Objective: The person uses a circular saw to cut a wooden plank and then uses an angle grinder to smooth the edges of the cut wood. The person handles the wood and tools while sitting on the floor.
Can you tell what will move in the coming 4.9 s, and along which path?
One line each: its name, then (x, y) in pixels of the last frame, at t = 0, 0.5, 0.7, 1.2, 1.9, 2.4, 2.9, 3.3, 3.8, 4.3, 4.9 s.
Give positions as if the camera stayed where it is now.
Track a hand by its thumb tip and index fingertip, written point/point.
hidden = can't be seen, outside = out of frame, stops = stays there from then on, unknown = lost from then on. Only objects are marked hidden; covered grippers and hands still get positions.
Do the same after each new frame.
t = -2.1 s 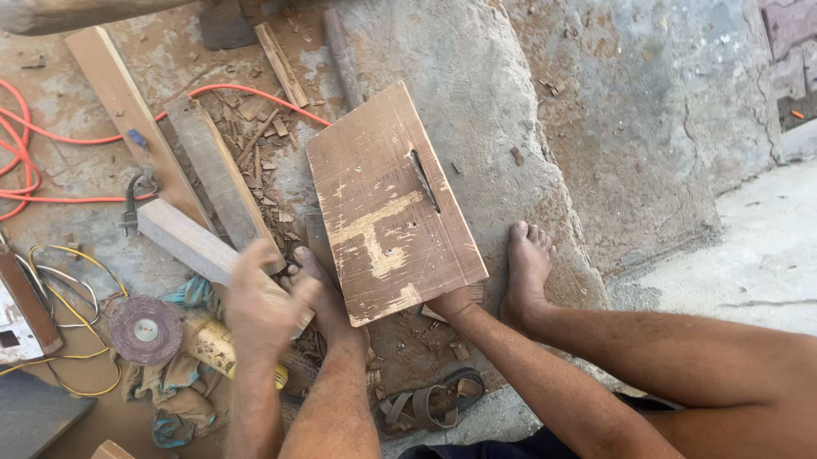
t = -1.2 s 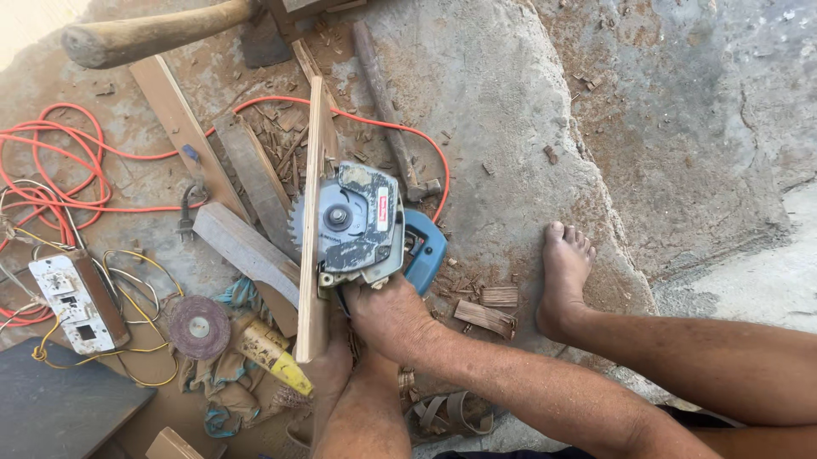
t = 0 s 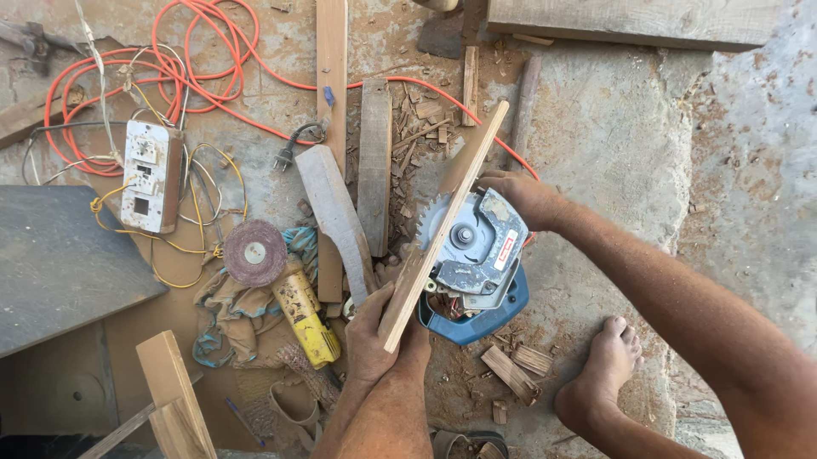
circular saw mounted on a plywood board: (460, 240) (458, 234) (461, 232) (462, 233) (468, 235) (470, 241) (470, 238) (461, 235) (469, 250) (477, 261) (478, 264)
left hand: (401, 306)/(390, 286) (401, 307)/(387, 284) (403, 311)/(388, 284) (407, 317)/(390, 284) (407, 322)/(391, 285) (400, 322)/(390, 287) (403, 320)/(391, 284) (406, 322)/(389, 283) (404, 324)/(403, 285) (407, 318)/(410, 288) (409, 316)/(415, 289)
right hand: (486, 224)/(471, 196) (484, 218)/(467, 187) (486, 213)/(480, 193) (492, 218)/(470, 196) (502, 222)/(477, 200) (498, 216)/(485, 208) (501, 213)/(484, 200) (499, 186)/(485, 152) (529, 199)/(512, 186) (539, 218)/(523, 214) (544, 227)/(532, 214)

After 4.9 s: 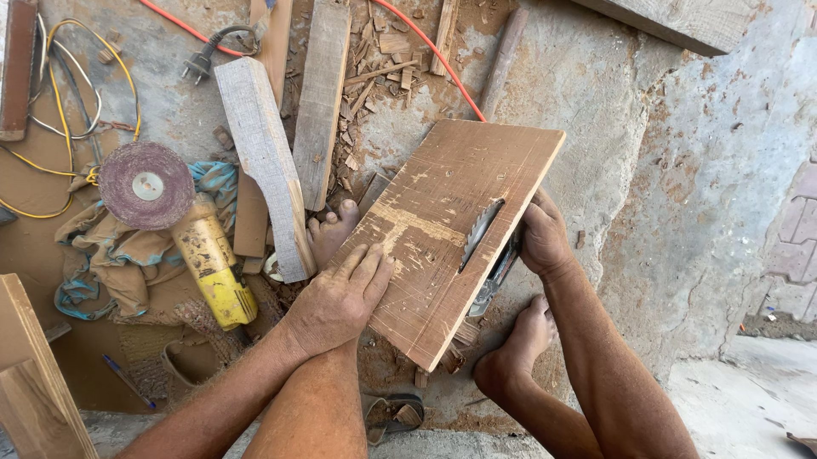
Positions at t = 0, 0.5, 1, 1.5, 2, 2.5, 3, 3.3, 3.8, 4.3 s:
circular saw mounted on a plywood board: (449, 233) (451, 232) (447, 232) (444, 224) (443, 223) (447, 224) (447, 224) (451, 226) (451, 222) (478, 222)
left hand: (371, 285)/(381, 256) (390, 281)/(399, 252) (392, 282)/(409, 255) (386, 286)/(409, 254) (385, 286)/(403, 256) (382, 284)/(404, 256) (382, 285)/(400, 256) (384, 287)/(404, 258) (382, 290)/(404, 256) (393, 283)/(424, 246)
right hand: (518, 202)/(505, 186) (522, 215)/(502, 218) (509, 210)/(492, 205) (502, 210)/(489, 197) (495, 213)/(485, 199) (502, 208)/(490, 198) (508, 209)/(487, 206) (514, 226)/(497, 200) (516, 238)/(489, 226) (541, 234)/(514, 223)

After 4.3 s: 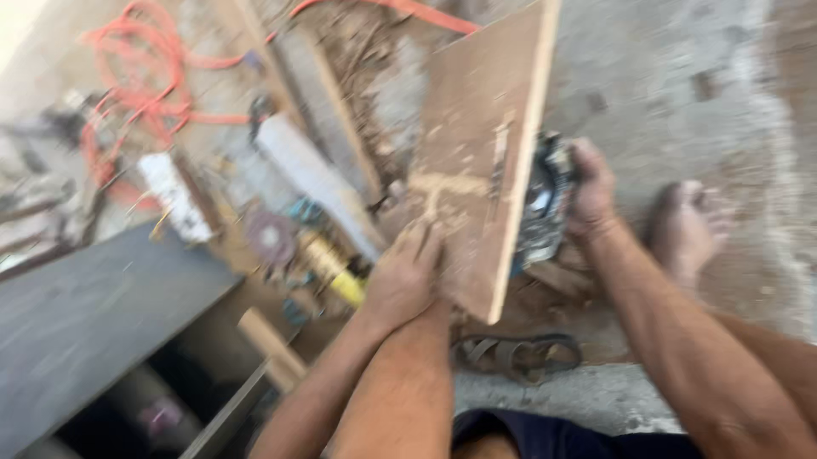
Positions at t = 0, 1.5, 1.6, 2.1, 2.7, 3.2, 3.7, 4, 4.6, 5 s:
circular saw mounted on a plywood board: (485, 172) (470, 181) (469, 181) (478, 153) (516, 169) (484, 159) (504, 173) (521, 153) (506, 165) (506, 165)
left hand: (428, 269)/(435, 226) (460, 133)/(453, 99) (455, 139)/(448, 108) (453, 132)/(444, 106) (450, 267)/(434, 223) (446, 263)/(425, 222) (454, 277)/(443, 237) (366, 293)/(362, 272) (255, 335)/(254, 330) (161, 314)/(150, 311)
right hand: (575, 141)/(540, 145) (556, 141)/(520, 153) (569, 134)/(530, 153) (595, 112)/(540, 144) (605, 171)/(558, 155) (569, 187)/(556, 171) (599, 132)/(559, 128) (628, 124)/(590, 120) (554, 190)/(544, 166) (405, 270)/(410, 260)

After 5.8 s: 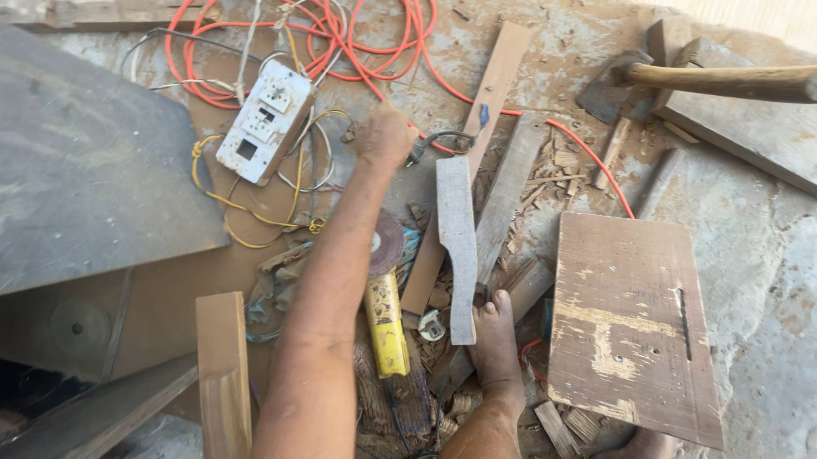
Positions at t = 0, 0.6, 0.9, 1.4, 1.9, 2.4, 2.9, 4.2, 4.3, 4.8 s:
circular saw mounted on a plywood board: (631, 323) (631, 323) (631, 323) (631, 323) (631, 323) (631, 323) (631, 323) (577, 302) (578, 302) hidden
grey wooden plank with a curved cut: (458, 246) (458, 246) (458, 246) (458, 246) (458, 246) (458, 246) (493, 236) (636, 270) (632, 271) (632, 265)
black plug on an orange cord: (416, 152) (259, 100) (229, 125) (256, 101) (332, 130) (332, 130) (332, 130) hidden hidden hidden
left hand: (406, 128)/(398, 126) (243, 93)/(240, 87) (220, 111)/(213, 105) (237, 90)/(235, 90) (362, 231)/(347, 221) (477, 330)/(452, 307) (555, 306)/(522, 289) (662, 308)/(692, 269) (658, 305)/(679, 272) (674, 300)/(694, 268)
right hand: (522, 339)/(513, 333) (516, 334)/(509, 327) (528, 342)/(520, 336) (606, 379)/(598, 372) outside outside/(635, 444) (663, 442)/(662, 430) (583, 375)/(598, 359) (608, 371)/(599, 354) unknown

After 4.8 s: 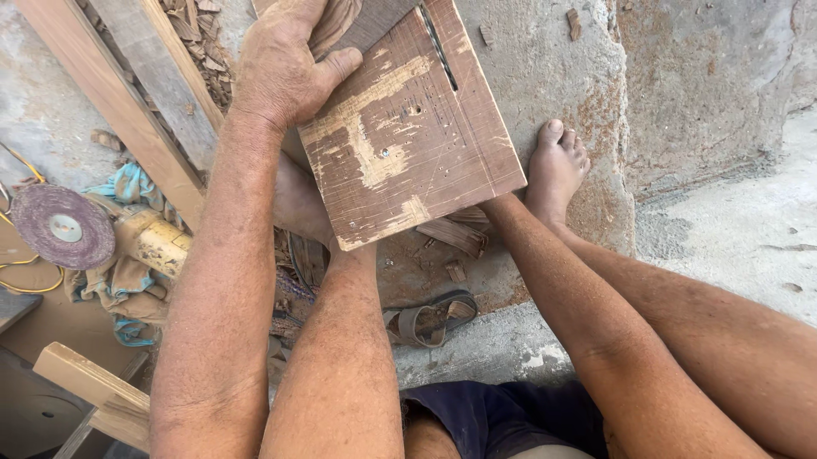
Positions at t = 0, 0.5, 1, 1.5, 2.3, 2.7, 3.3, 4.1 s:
grey wooden plank with a curved cut: (370, 17) (377, 7) outside outside outside outside outside outside
left hand: (356, 57)/outside (353, 57)/outside (356, 54)/outside (359, 55)/outside (368, 70)/outside (372, 81)/outside (384, 101)/(364, 13) (364, 45)/outside

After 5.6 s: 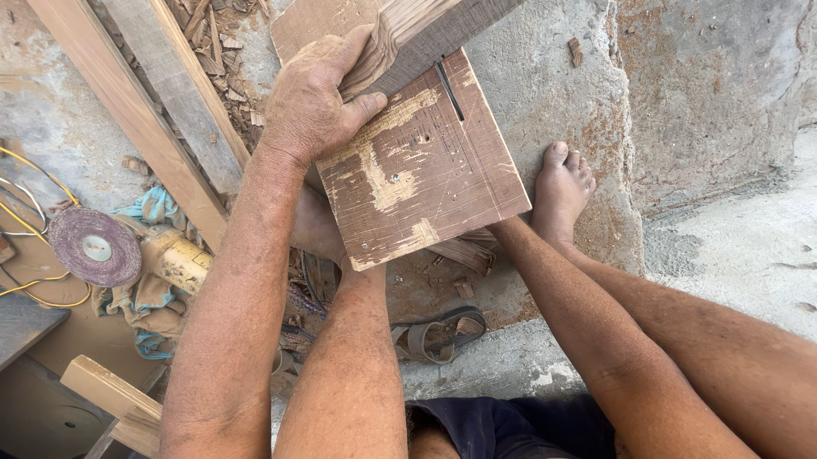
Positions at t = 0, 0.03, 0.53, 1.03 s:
grey wooden plank with a curved cut: (431, 33) (434, 33) (455, 40) (477, 45)
left hand: (387, 104)/(365, 23) (387, 105)/(366, 24) (394, 118)/(376, 41) (404, 136)/(382, 58)

